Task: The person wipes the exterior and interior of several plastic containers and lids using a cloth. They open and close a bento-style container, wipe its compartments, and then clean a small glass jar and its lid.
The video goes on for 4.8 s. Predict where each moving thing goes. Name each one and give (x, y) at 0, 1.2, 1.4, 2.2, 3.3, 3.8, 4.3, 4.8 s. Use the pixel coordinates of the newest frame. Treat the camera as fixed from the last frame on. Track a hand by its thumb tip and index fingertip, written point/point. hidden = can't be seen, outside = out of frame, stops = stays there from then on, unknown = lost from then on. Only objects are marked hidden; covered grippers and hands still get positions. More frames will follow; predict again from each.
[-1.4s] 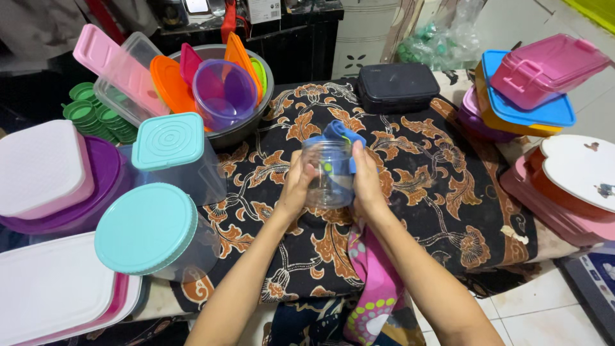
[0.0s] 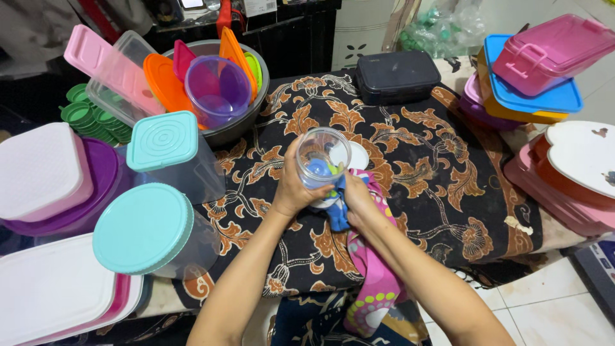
small clear jar: (322, 161) (327, 163) (321, 159) (299, 137) (312, 144) (301, 144) stops
round pink jar lid with white inside: (355, 156) (355, 156) (355, 156) (347, 155) (359, 131) (350, 144) (319, 152) (367, 192)
blue and pink patterned cloth: (365, 235) (370, 239) (365, 235) (360, 233) (360, 233) (360, 233) (362, 238) (389, 256)
left hand: (337, 191)/(302, 136) (331, 186)/(305, 133) (332, 182)/(300, 134) (318, 162)/(276, 118) (327, 170)/(288, 127) (338, 163)/(329, 140) (321, 164)/(312, 157) (364, 177)/(363, 184)
right hand: (344, 166)/(329, 174) (357, 142)/(329, 143) (340, 154)/(317, 162) (355, 161)/(355, 157) (381, 106)/(366, 112) (376, 115)/(361, 119) (343, 237)/(327, 218) (369, 196)/(360, 171)

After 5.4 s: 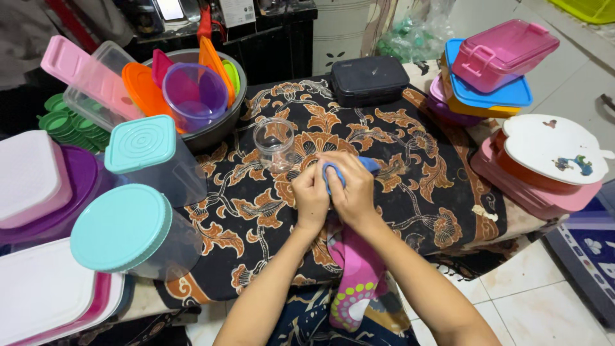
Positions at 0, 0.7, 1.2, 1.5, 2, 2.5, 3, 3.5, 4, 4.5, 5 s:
round pink jar lid with white inside: (327, 173) (339, 177) (334, 178) (335, 168) (325, 167) (317, 166) (308, 169) (306, 171) (308, 168) (310, 170) (316, 180)
blue and pink patterned cloth: (354, 240) (354, 231) (352, 232) (353, 233) (355, 227) (351, 241) (345, 235) (341, 234) (341, 241) (341, 241) (346, 234)
left hand: (320, 167)/(325, 180) (312, 151)/(317, 179) (319, 150)/(324, 173) (301, 149)/(321, 151) (298, 149)/(334, 144) (286, 150)/(325, 149) (286, 153)/(313, 143) (288, 159)/(318, 152) (283, 157)/(313, 148) (288, 160)/(314, 149) (308, 163)/(326, 174)
right hand: (334, 170)/(326, 163) (359, 148)/(350, 158) (352, 159)/(344, 161) (370, 147)/(355, 149) (369, 147)/(365, 144) (318, 198)/(307, 188) (315, 179)/(313, 162) (313, 179)/(304, 166) (305, 195)/(300, 186) (316, 195)/(312, 188) (329, 171)/(317, 159)

